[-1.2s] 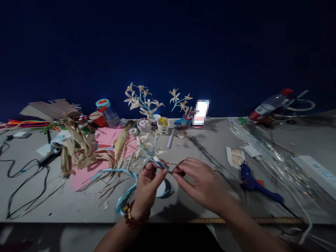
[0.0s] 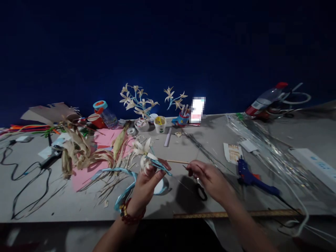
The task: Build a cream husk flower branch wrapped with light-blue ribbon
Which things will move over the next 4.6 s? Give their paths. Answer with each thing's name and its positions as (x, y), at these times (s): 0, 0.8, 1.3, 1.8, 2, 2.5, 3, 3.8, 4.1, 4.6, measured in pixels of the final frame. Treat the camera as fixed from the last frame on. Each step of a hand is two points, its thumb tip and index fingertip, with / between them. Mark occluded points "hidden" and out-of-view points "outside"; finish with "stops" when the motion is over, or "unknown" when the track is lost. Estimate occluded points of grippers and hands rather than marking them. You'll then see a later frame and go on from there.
cream husk flower branch with light-blue stem: (150, 156) (144, 162) (144, 158) (148, 158) (148, 158) (145, 157) (144, 158) (161, 152) (165, 154) (163, 160)
left hand: (163, 170)/(168, 169) (164, 172)/(166, 174) (159, 171)/(163, 172) (160, 172)/(163, 172) (159, 174)/(163, 172) (156, 173)/(160, 173) (156, 173)/(160, 173) (161, 172)/(162, 171) stops
right hand: (191, 166)/(188, 173) (176, 180)/(179, 192) (196, 172)/(192, 179) (176, 174)/(172, 173) (171, 175)/(169, 179) (191, 158)/(187, 157) (176, 159)/(176, 167) (165, 166)/(165, 167) (166, 167)/(167, 165) (168, 178)/(165, 178)

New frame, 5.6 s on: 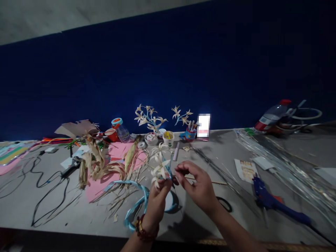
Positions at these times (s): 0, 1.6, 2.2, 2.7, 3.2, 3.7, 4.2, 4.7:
cream husk flower branch with light-blue stem: (164, 167) (173, 166) (171, 175) (167, 176) (170, 175) (173, 175) (175, 174) (176, 167)
right hand: (177, 171)/(176, 172) (178, 173)/(175, 172) (178, 182)/(176, 185) (178, 181)/(177, 184) (178, 177)/(177, 178) (182, 179)/(182, 176) (182, 183)/(182, 181) (181, 173)/(180, 175)

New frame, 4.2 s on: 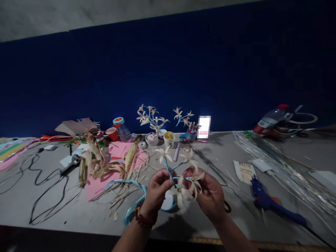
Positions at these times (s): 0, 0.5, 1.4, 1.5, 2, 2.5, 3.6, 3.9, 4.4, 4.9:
cream husk flower branch with light-blue stem: (177, 174) (179, 167) (179, 166) (178, 164) (174, 166) (174, 169) (175, 169) (178, 167) (184, 168) (188, 169)
left hand: (173, 180)/(171, 178) (177, 183)/(174, 173) (182, 179)/(178, 176) (181, 177)/(177, 176) (176, 180)/(173, 175) (175, 175)/(173, 175) (174, 174)/(171, 176) (178, 175)/(176, 172) (184, 178)/(184, 176) (188, 179)/(186, 177)
right hand: (185, 182)/(185, 180) (184, 173)/(182, 174) (185, 174)/(188, 179) (184, 176)/(187, 183) (178, 176)/(174, 172) (182, 181)/(176, 177) (181, 178)/(183, 180) (186, 173)/(187, 175) (190, 171)/(190, 173) (198, 180)/(196, 179)

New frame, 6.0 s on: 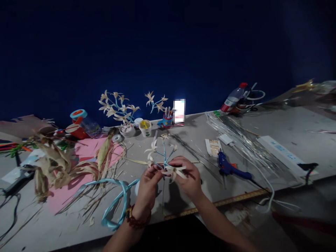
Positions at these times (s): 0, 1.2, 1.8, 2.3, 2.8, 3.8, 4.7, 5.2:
cream husk flower branch with light-blue stem: (165, 160) (157, 160) (155, 161) (155, 160) (158, 161) (160, 165) stops
blue hot glue gun: (229, 169) (230, 167) (229, 164) (252, 149) (238, 158) (199, 182) (200, 184) (200, 185)
right hand: (170, 169)/(169, 167) (238, 176)/(232, 163) (235, 171)/(229, 162) (245, 153)/(241, 157) unknown

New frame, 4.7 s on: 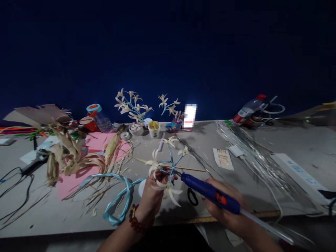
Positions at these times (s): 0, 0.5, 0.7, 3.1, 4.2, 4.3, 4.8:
blue hot glue gun: (212, 193) (211, 194) (211, 194) (230, 174) (235, 178) stops
right hand: (204, 197)/(207, 199) (204, 198)/(208, 200) (205, 198)/(209, 201) (236, 177)/(234, 173) (180, 175)/(183, 176) (181, 173)/(184, 175) (180, 172)/(184, 172)

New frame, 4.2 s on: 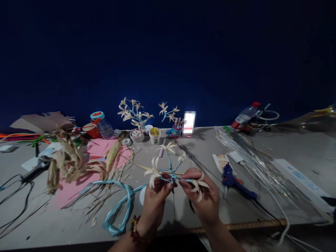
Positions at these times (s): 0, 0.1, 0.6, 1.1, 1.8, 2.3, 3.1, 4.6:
right hand: (181, 180)/(184, 181) (182, 178)/(185, 179) (181, 177)/(185, 177) (180, 177)/(185, 178) (179, 176)/(184, 176) (178, 175)/(184, 177) (176, 175)/(181, 175) (176, 174)/(181, 175)

